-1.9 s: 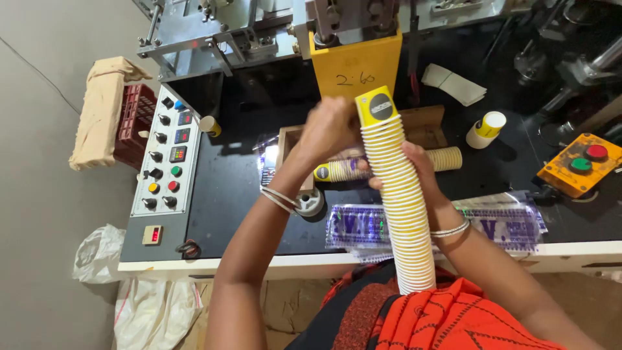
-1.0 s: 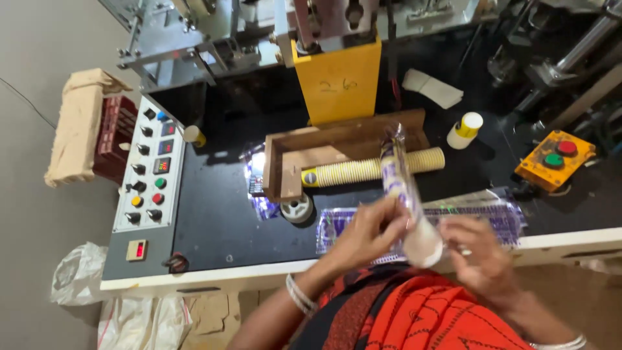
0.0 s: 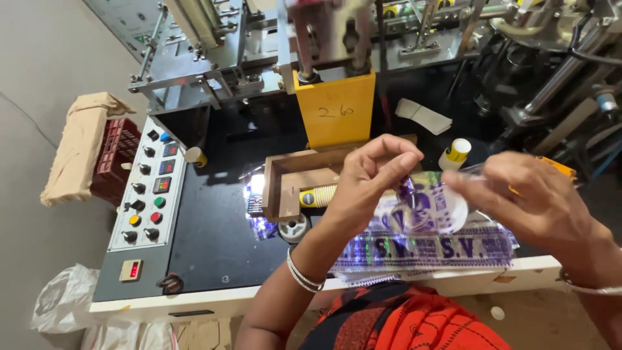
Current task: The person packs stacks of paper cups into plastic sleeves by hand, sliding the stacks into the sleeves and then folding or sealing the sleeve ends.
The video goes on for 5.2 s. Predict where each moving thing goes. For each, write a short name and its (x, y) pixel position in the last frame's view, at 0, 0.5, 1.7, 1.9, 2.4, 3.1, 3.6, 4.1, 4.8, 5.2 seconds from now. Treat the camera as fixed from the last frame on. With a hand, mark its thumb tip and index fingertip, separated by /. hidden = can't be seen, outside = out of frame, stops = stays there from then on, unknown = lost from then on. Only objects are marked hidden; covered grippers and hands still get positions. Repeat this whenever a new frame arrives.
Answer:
long stack of yellow paper cups: (432, 204) (490, 274) (393, 243) (391, 247) (385, 238) (382, 232) (378, 245) (390, 225) hidden hidden
clear plastic sleeve with purple print: (426, 202) (480, 266) (391, 243) (388, 249) (385, 238) (382, 232) (378, 245) (390, 216) hidden hidden
long stack of yellow paper cups: (326, 195) (326, 195) (326, 195) (326, 195) (326, 195) (326, 195) (326, 195) (326, 195) (326, 195) (376, 184)
left hand: (408, 160)/(413, 155) (433, 272)/(436, 263) (418, 206)/(423, 206) (410, 208)/(412, 209) (393, 206)/(388, 201) (390, 202)/(388, 184) (368, 214)/(361, 215) (395, 261)/(392, 212) (337, 220)/(339, 193) (307, 211)/(315, 192)
right hand: (467, 205)/(444, 191) (522, 226)/(521, 212) (424, 200)/(410, 179) (416, 202)/(409, 186) (406, 214)/(411, 206) (402, 223)/(400, 188) (401, 220)/(401, 206) (429, 204)/(419, 192) unknown

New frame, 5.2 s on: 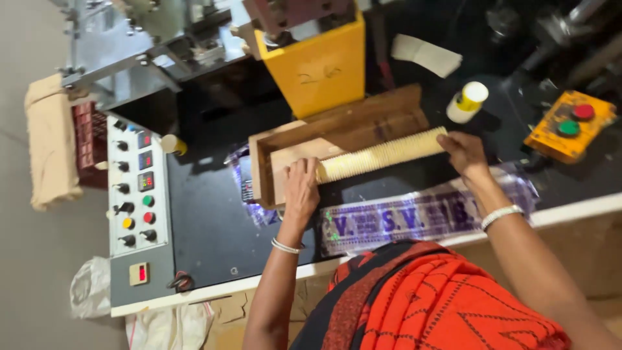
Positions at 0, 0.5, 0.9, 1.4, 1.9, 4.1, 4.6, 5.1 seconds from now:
long stack of yellow paper cups: (379, 156) (338, 140) (337, 144) (344, 145) stops
short stack of yellow paper cups: (467, 102) (467, 102) (467, 102) (467, 102) (388, 171) (351, 178) stops
small stack of a few yellow paper cups: hidden hidden hidden (393, 174) (369, 175) (326, 185) stops
long stack of yellow paper cups: hidden hidden hidden hidden hidden outside (395, 249) (427, 186)
left hand: (307, 181)/(312, 160) (339, 156)/(328, 128) (374, 152)/(395, 126) (396, 192)/(397, 153) (376, 190)/(372, 156) (383, 203)/(383, 182) (394, 221)/(380, 186) (359, 209)/(354, 190)
right hand: (443, 137)/(446, 136) (408, 139)/(416, 123) (399, 137)/(407, 131) (425, 150)/(452, 141) (397, 176)/(384, 156) outside (410, 218)/(431, 162) (503, 180)/(502, 154)

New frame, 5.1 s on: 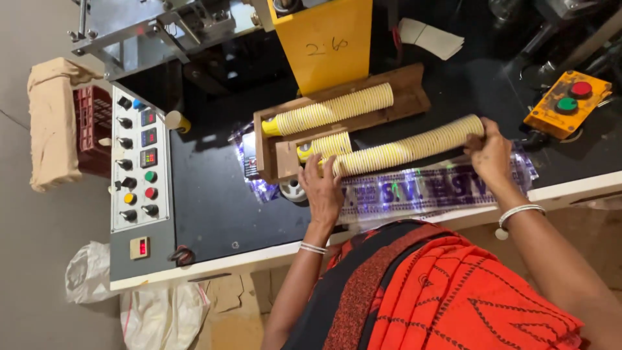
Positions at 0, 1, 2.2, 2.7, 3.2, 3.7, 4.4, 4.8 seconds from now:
clear plastic sleeve with purple print: (428, 190) (413, 192) (405, 199) (394, 194) (390, 188) (386, 187) (383, 182) (376, 184)
left hand: (340, 176)/(334, 155) (444, 185)/(435, 162) (406, 169)/(401, 169) (393, 159)/(388, 157) (385, 156)/(382, 154) (384, 149)/(376, 146) (368, 161)/(364, 154) (363, 154)/(361, 155)
right hand: (475, 146)/(474, 122) (466, 179)/(465, 176) (416, 175)/(419, 178) (400, 175)/(409, 183) (393, 165)/(406, 177) (390, 161)/(405, 169) (382, 157)/(378, 148) (370, 147)/(373, 143)

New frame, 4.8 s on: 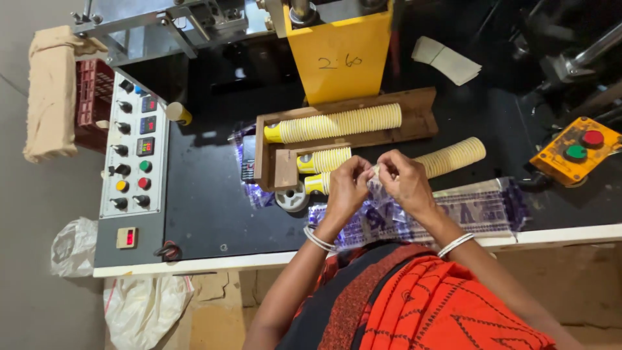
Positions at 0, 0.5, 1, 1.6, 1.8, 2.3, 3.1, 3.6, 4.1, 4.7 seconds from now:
long stack of yellow paper cups: (334, 123) (334, 123) (345, 130) (395, 188) (393, 194) (423, 199) (453, 187) (507, 276) (510, 246) (555, 98)
clear plastic sleeve with purple print: (379, 202) (374, 189) (345, 181) (328, 137) (335, 157) (410, 134) (438, 169) (480, 241) (491, 229) (560, 111)
left hand: (370, 170)/(368, 171) (338, 158)/(340, 158) (302, 136)/(301, 140) (305, 57)/(295, 55) (349, 107)/(347, 97) (413, 199)/(416, 195) (498, 234)/(495, 221) (477, 226)/(491, 169) (482, 208)/(499, 161) (489, 204)/(487, 195)
right hand: (379, 166)/(383, 162) (396, 150)/(395, 145) (385, 143)/(403, 116) (402, 120)/(363, 120) (395, 128)/(356, 127) (431, 162)/(440, 149) (465, 223)/(459, 212) (597, 200)/(564, 208) (554, 213)/(568, 204) outside

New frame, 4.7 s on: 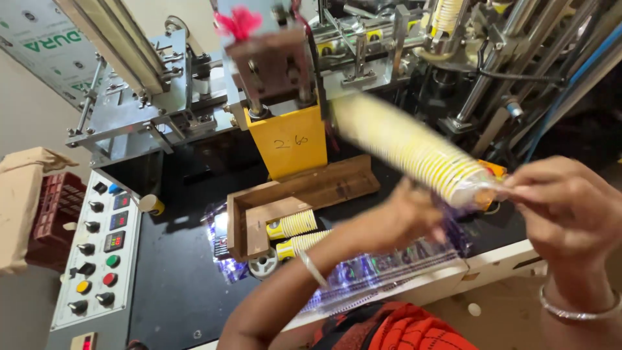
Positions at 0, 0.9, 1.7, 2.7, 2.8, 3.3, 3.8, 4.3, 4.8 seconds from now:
long stack of yellow paper cups: (413, 148) (389, 266) (383, 244) (387, 281) (388, 276) outside hidden hidden hidden
long stack of yellow paper cups: (306, 244) (306, 244) (306, 244) (306, 244) (306, 244) (306, 244) (358, 230) (362, 240) (329, 193)
clear plastic sleeve with purple print: (428, 157) (385, 266) (377, 248) (388, 274) (387, 268) outside hidden hidden hidden
left hand: (424, 236)/(421, 230) (416, 244)/(418, 239) (384, 237)/(378, 234) (369, 246)/(371, 243) (369, 247)/(366, 245) (367, 229)/(368, 227) (288, 258)/(283, 236) (289, 269)/(296, 241) (270, 229)/(255, 205)
right hand: (513, 187)/(524, 192) (404, 221)/(408, 219) (397, 252)/(391, 204) (410, 271)/(407, 256) (412, 272)/(412, 256) (448, 264)/(456, 242) (459, 206)/(471, 190) (428, 210)/(430, 203) (399, 191)/(412, 180)

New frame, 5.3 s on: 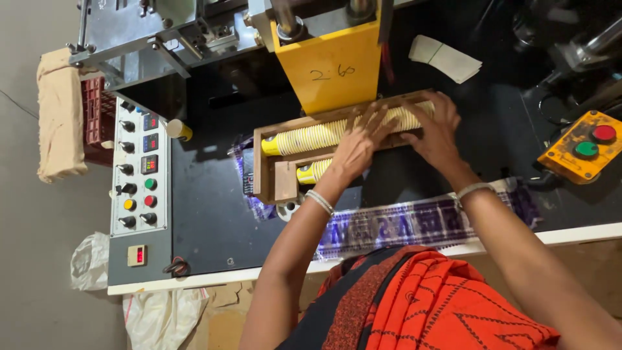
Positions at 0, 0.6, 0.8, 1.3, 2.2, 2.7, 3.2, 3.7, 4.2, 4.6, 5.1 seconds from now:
short stack of yellow paper cups: (325, 170) (346, 165) (344, 168) (340, 171) stops
small stack of a few yellow paper cups: (307, 174) (309, 171) (322, 171) (314, 176) stops
clear plastic sleeve with purple print: (423, 222) (423, 222) (423, 222) (423, 222) (423, 224) (424, 220) (425, 230) (429, 227) (423, 228) (409, 224) (401, 230)
left hand: (367, 144)/(394, 117) (339, 159)/(340, 139) (325, 178)/(324, 168) (394, 248)/(401, 205) (409, 248)/(421, 209) (407, 239)/(406, 234) (429, 218)/(420, 209) (421, 230)/(423, 220) (373, 212)/(375, 213) (352, 222)/(352, 224) (319, 228)/(320, 229)
right hand: (404, 136)/(407, 103) (385, 175)/(387, 145) (394, 173)/(418, 146) (418, 178)/(447, 147) (481, 214)/(489, 203) (457, 211)/(465, 205) (448, 219)/(452, 222) (435, 237)/(440, 200) (479, 220)/(485, 205) (495, 208)/(485, 193) (485, 209)/(489, 184)

